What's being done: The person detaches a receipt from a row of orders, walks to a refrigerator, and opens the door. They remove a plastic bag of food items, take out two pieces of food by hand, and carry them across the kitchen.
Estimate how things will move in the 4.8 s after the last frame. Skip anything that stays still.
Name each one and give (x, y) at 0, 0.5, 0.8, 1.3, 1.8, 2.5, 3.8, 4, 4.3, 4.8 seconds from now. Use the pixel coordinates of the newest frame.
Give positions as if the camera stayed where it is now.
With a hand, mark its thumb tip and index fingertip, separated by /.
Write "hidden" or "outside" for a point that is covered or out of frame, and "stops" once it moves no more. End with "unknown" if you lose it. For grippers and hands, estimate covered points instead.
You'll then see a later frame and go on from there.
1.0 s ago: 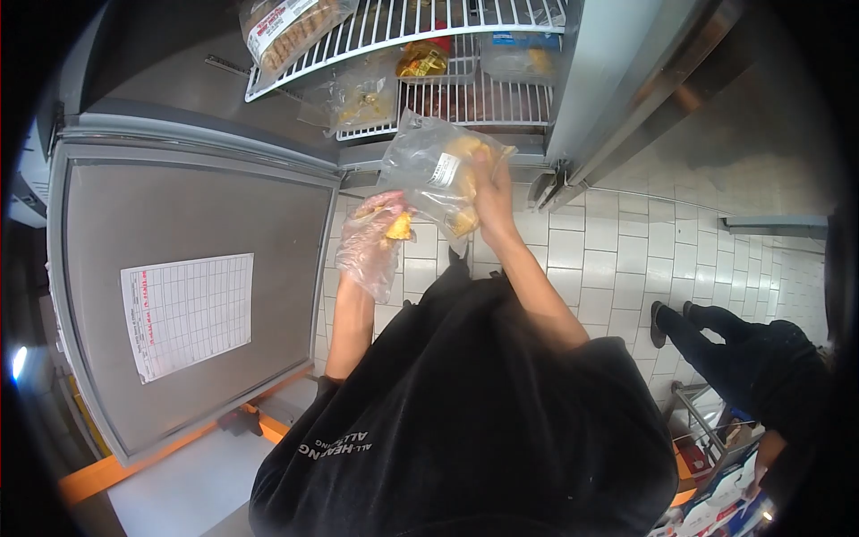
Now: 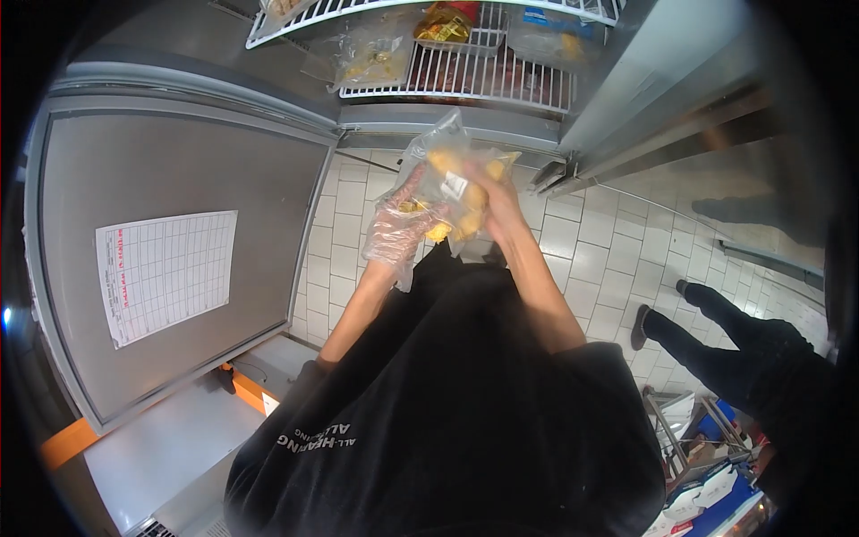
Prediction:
clear plastic bag of food: (459, 185) (453, 174) (444, 179) (435, 181) (430, 181) (423, 187) (427, 201) (421, 206) (408, 211) (396, 209)
handful of yellow food pieces: (429, 224) (418, 220) (422, 217) (420, 219) (417, 218) (425, 227) (430, 248) (429, 252) (423, 254) (419, 247)
left hand: (450, 210)/(426, 167) (435, 207)/(411, 162) (440, 201)/(422, 158) (432, 199)/(416, 164) (426, 199)/(418, 170) (443, 211)/(421, 179) (443, 227)/(430, 192) (442, 231)/(435, 194) (436, 232)/(436, 199) (430, 220)/(428, 194)
right hand: (469, 164)/(464, 156) (449, 166)/(452, 151) (446, 168)/(457, 142) (456, 156)/(461, 143) (462, 190)/(462, 152) (472, 175)/(463, 166) (474, 158)/(475, 168) (465, 167)/(468, 171) (444, 174)/(450, 171) (441, 177)/(437, 180)

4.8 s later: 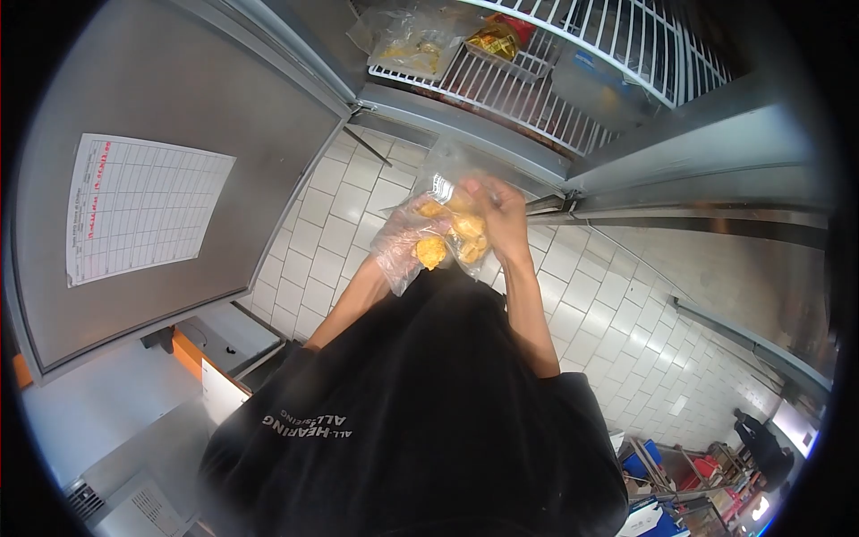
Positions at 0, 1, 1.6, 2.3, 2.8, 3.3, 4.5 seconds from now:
clear plastic bag of food: (455, 208) (452, 155) (445, 186) (498, 52) (425, 56) hidden hidden
handful of yellow food pieces: (429, 246) (435, 224) (409, 248) (366, 221) (236, 367) (191, 356) (127, 265)
stainless steel refrigerator door: (158, 189) (158, 189) (158, 189) (158, 189) (158, 189) (229, 209) hidden
left hand: (451, 222)/(450, 197) (447, 203)/(442, 180) (415, 231)/(421, 215) (354, 213)/(367, 188) (227, 374)/(228, 350) (184, 358)/(185, 344) (125, 270)/(127, 264)
right hand: (470, 185)/(462, 186) (492, 165)/(496, 157) (499, 180)/(494, 176) (554, 67)/(543, 60) (314, 211)/(310, 213) (296, 264)/(292, 261) (158, 190)/(165, 190)

